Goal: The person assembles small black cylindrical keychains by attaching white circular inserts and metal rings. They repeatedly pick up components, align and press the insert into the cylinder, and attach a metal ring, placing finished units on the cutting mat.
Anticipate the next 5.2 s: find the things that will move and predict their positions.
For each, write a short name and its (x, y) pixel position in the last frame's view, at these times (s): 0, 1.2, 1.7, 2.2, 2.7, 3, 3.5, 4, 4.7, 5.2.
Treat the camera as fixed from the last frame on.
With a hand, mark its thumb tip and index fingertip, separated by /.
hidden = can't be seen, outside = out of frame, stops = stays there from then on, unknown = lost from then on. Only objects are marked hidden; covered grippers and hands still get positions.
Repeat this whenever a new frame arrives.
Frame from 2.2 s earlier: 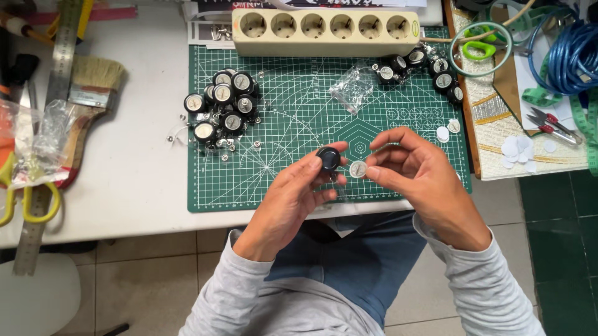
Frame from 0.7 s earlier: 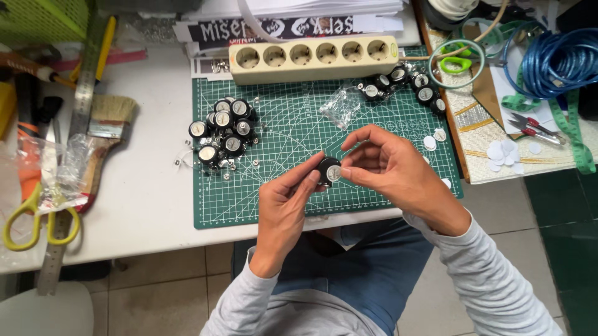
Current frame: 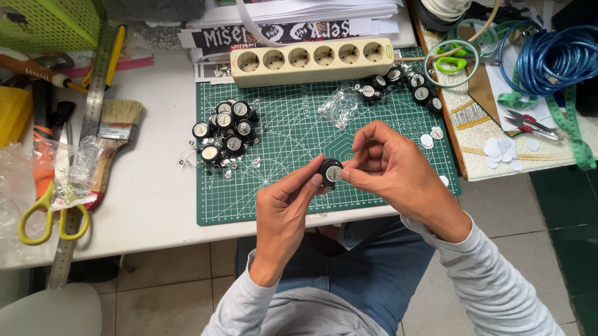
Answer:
right hand: (344, 174)/(356, 156) (343, 174)/(358, 157) (341, 175)/(358, 159) (342, 176)/(358, 161) (341, 175)/(358, 160) (341, 175)/(357, 160) (340, 175)/(355, 160) (339, 175)/(356, 159) (359, 161)/(351, 146) (333, 172)/(324, 154)

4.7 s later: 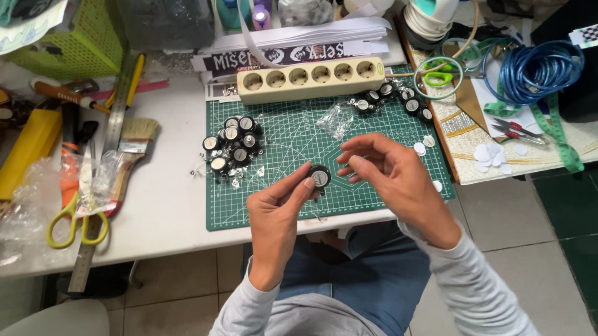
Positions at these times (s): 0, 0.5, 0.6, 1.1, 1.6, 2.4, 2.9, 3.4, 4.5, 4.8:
black round keychain body: (320, 176) (321, 177) (321, 173) (321, 164) (320, 165) (323, 168) (323, 166) (325, 164) (325, 169) (325, 169)
white circular insert: (320, 178) (321, 179) (321, 175) (321, 164) (320, 165) (323, 168) (323, 166) (325, 164) (325, 169) (325, 169)
left hand: (310, 184)/(308, 164) (313, 182)/(310, 162) (313, 179)/(310, 161) (313, 164)/(314, 149) (315, 170)/(314, 152) (316, 166)/(318, 155) (318, 169)/(317, 155) (318, 170)/(316, 152) (321, 169)/(320, 156) (321, 169)/(321, 156)
right hand: (349, 165)/(341, 152) (326, 176)/(317, 161) (327, 172)/(318, 161) (329, 163)/(320, 150) (326, 167)/(318, 151) (329, 160)/(321, 158) (329, 161)/(320, 155) (326, 170)/(321, 154) (330, 164)/(323, 159) (330, 163)/(324, 161)

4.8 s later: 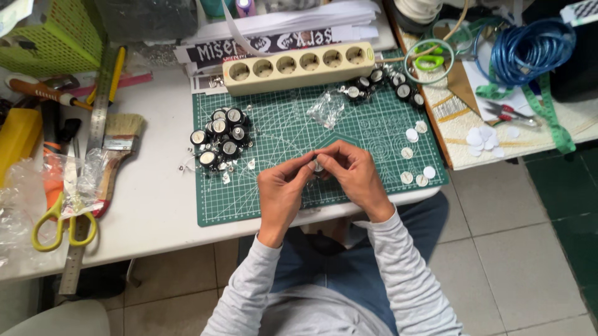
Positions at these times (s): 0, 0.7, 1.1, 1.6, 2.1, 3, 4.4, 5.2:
black round keychain body: (317, 164) (317, 161) (316, 163) (316, 161) (317, 160) (314, 162) (317, 163) (293, 172)
white circular insert: (317, 164) (317, 161) (316, 163) (316, 160) (317, 159) (314, 162) (317, 162) (294, 173)
left hand: (313, 164)/(312, 151) (308, 159)/(311, 150) (306, 159)/(312, 149) (305, 158)/(312, 148) (306, 159)/(311, 147) (310, 165)/(308, 148) (312, 168)/(310, 150) (297, 178)/(289, 154)

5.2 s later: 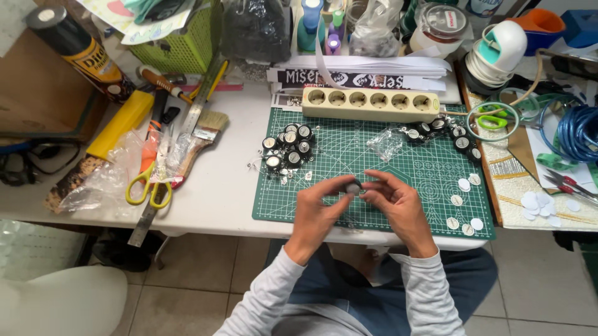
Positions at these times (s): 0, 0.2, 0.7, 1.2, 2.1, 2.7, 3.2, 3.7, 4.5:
black round keychain body: (352, 188) (339, 150) (418, 128) (414, 129) (280, 153) (282, 154) stops
white circular insert: (352, 189) (339, 152) (419, 130) (415, 132) (313, 149) (282, 154) stops
black round keychain with silver center: (474, 155) (474, 155) (474, 155) (474, 155) (474, 155) (474, 155) (476, 158) (483, 148) (385, 217)
left hand: (354, 193)/(352, 171) (341, 165)/(338, 137) (412, 153)/(425, 106) (413, 151)/(420, 107) (286, 156)/(281, 143) (291, 156)/(284, 143) (291, 157)/(283, 140) (288, 152)/(283, 140) (393, 219)/(394, 206)
right hand: (371, 190)/(368, 174) (372, 186)/(366, 174) (374, 186)/(365, 177) (373, 187)/(365, 178) (377, 188)/(370, 178) (446, 197)/(439, 186) (466, 156)/(476, 134) (467, 150)/(477, 128) (416, 241)/(428, 205)

